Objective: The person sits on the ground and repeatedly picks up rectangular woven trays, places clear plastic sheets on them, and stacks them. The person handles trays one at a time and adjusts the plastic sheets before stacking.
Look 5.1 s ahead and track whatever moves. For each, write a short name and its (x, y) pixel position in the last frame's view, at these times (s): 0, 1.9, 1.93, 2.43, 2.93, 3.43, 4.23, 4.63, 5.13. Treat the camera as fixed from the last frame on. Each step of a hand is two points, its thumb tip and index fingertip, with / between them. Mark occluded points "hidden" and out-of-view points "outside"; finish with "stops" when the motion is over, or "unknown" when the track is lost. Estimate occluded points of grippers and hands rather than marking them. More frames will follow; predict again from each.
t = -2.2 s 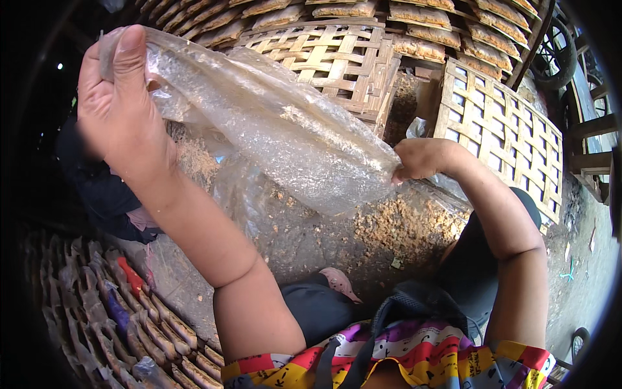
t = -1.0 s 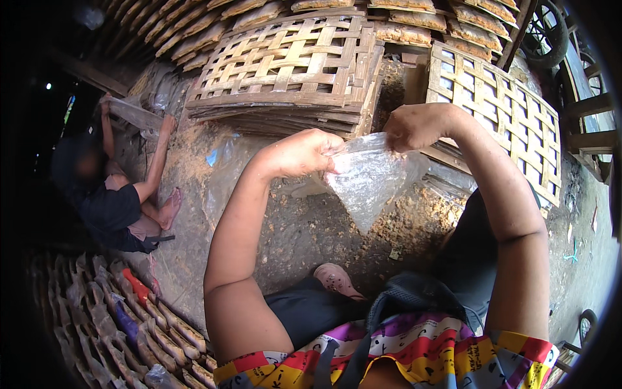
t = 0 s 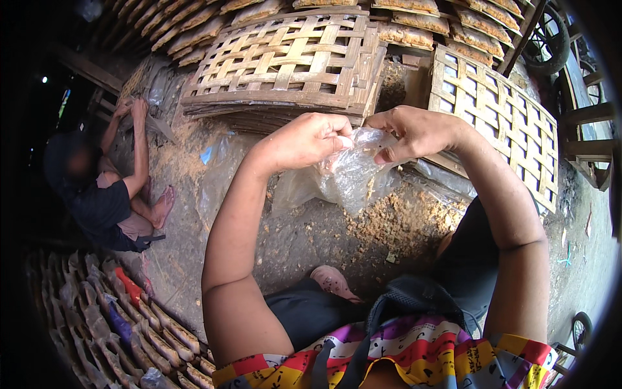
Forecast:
clear plastic sheet: (350, 173) (323, 161) (323, 160) (305, 149) (290, 168) (329, 189) (341, 164) (351, 176) (312, 145)
left hand: (351, 146)/(348, 150) (319, 92)/(314, 90) (316, 90)/(311, 88) (260, 73)/(257, 73) (237, 78)/(210, 40) (364, 120)/(353, 110) (333, 81)/(320, 82) (358, 101)/(345, 83) (282, 65)/(277, 58)
right hand: (377, 161)/(372, 147) (369, 168)/(379, 153) (370, 167)/(381, 153) (390, 154)/(402, 141) (376, 142)/(375, 126) (382, 141)/(375, 120) (372, 165)/(378, 154) (352, 134)/(363, 140) (387, 196)/(389, 177)

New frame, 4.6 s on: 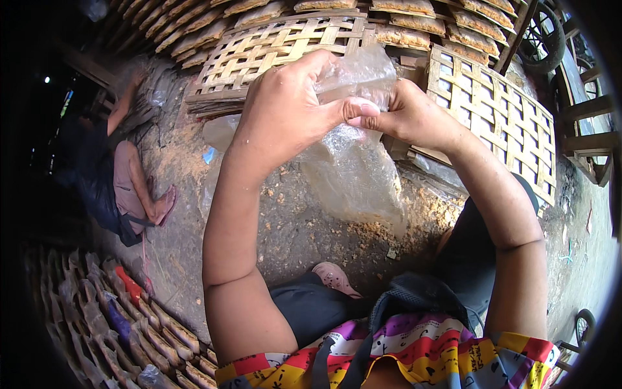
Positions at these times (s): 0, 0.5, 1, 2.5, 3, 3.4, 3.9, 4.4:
clear plastic sheet: (350, 160) (313, 132) (292, 124) (238, 173) (214, 176) (250, 175) (288, 168) (249, 151)
left hand: (355, 89)/(343, 74) (286, 57)/(282, 51) (264, 52)/(258, 39) (104, 142)/(93, 147) (127, 99)/(127, 95) (221, 100)/(216, 88) (271, 90)/(269, 74) (166, 69)/(161, 65)
right hand: (350, 122)/(361, 129) (385, 182)/(387, 167) (363, 170)/(377, 162) (391, 167)/(386, 165) (338, 186)/(320, 140) (301, 230)/(267, 178) (288, 196)/(281, 133) (347, 193)/(364, 187)

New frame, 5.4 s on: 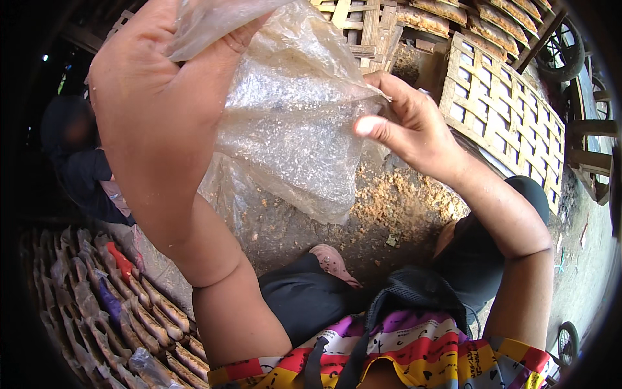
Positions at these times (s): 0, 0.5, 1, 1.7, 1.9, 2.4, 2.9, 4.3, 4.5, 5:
clear plastic sheet: (292, 117) (218, 133) (249, 169) (371, 163) (375, 158) (381, 153) (393, 156) (382, 181) (371, 176) (346, 166)
left hand: (237, 17)/(224, 4) (74, 70)/(73, 59) (115, 152)/(97, 152) (364, 152)/(374, 150) (356, 155)/(365, 144) (373, 136)/(365, 137) (351, 148)/(349, 146) (394, 143)/(387, 137) (380, 122)/(366, 121) (343, 83)/(326, 76)
right hand: (350, 118)/(349, 107) (371, 160)/(373, 156) (399, 160)/(394, 155) (398, 115)/(392, 104) (408, 100)/(401, 89) (404, 105)/(397, 96) (424, 93)/(423, 91) (428, 84)/(444, 101) (419, 104)/(416, 103) (417, 196)/(394, 33)

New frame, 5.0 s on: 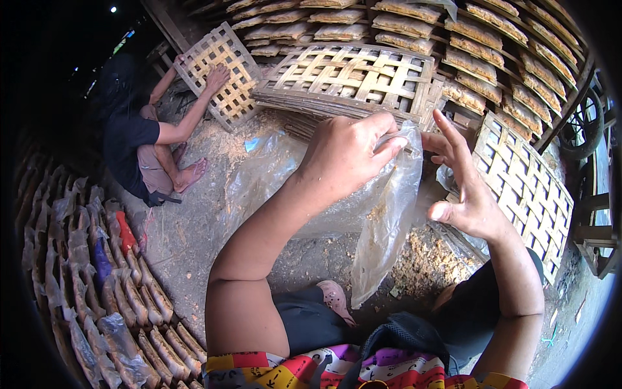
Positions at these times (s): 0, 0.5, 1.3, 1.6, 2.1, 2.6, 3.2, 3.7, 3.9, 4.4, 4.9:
clear plastic sheet: (384, 204) (389, 188) (424, 171) (424, 183) (413, 166) (376, 134) (421, 182) (401, 164) (394, 158) (380, 143) (314, 132)
left hand: (397, 143)/(386, 135) (399, 136)/(383, 133) (423, 134)/(432, 120) (416, 137)/(426, 124) (421, 124)/(420, 112) (356, 59)/(351, 62) (457, 149)/(453, 127) (425, 99)/(412, 99) (406, 85)/(395, 88) (379, 62)/(368, 62) (212, 36)/(210, 35)
right hand: (433, 224)/(439, 113) (429, 173)/(427, 166) (427, 165)/(421, 146) (430, 166)/(422, 153) (425, 175)/(428, 167) (457, 171)/(463, 165) (449, 149)/(445, 142) (427, 183)/(441, 183) (429, 201)/(442, 190) (418, 189)/(417, 168) (435, 200)/(446, 193)

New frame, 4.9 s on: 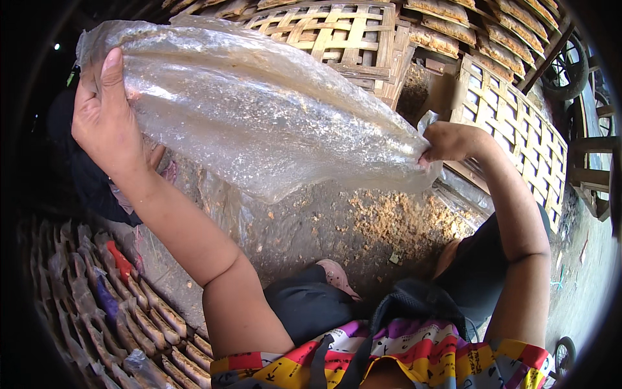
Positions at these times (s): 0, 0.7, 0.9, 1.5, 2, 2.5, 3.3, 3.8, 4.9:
clear plastic sheet: (262, 117) (349, 86) (464, 62) (525, 106) (528, 118) (557, 92) (519, 137) (503, 140) (504, 134)
woven bamboo tray: (321, 34) (321, 34) (321, 34) (321, 34) (321, 34) (321, 34) (321, 34) (321, 34) (143, 81)
left hand: (114, 49)/(116, 47) (133, 67)/(148, 64) (346, 16)/(340, 15) (474, 113)/(473, 111) (470, 72)/(468, 72) (478, 44)/(478, 40) (439, 127)/(456, 121) (424, 141)/(420, 137) unknown
right hand: (422, 161)/(432, 151) (490, 77)/(484, 73) (587, 98)/(581, 88) (580, 181)/(579, 166) (574, 148)/(576, 136) (595, 155)/(591, 142) (563, 215)/(559, 206) (560, 154)/(562, 160) (489, 92)/(483, 88)

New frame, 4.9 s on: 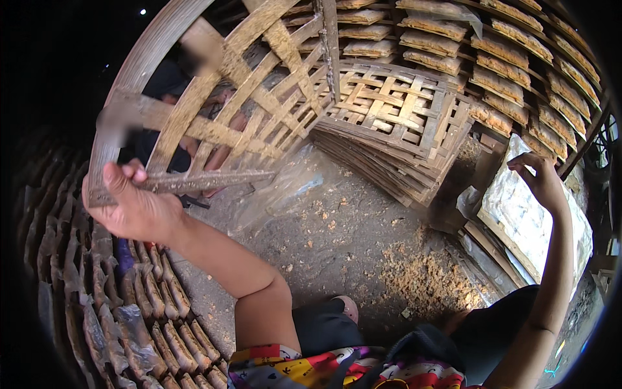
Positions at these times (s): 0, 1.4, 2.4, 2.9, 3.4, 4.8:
woven bamboo tray: (233, 97) (291, 208) (306, 209) (312, 209) (307, 204) (283, 202)
left hand: (106, 163)/(97, 173) (199, 248)/(193, 245) (212, 250)/(200, 247) (226, 237)/(206, 239) (227, 237)/(207, 239) (204, 230)/(192, 231)
right hand: (517, 170)/(513, 165) (335, 165)/(340, 152) (354, 183)/(353, 150) (370, 175)/(369, 151) (356, 175)/(362, 155) (343, 191)/(345, 159)

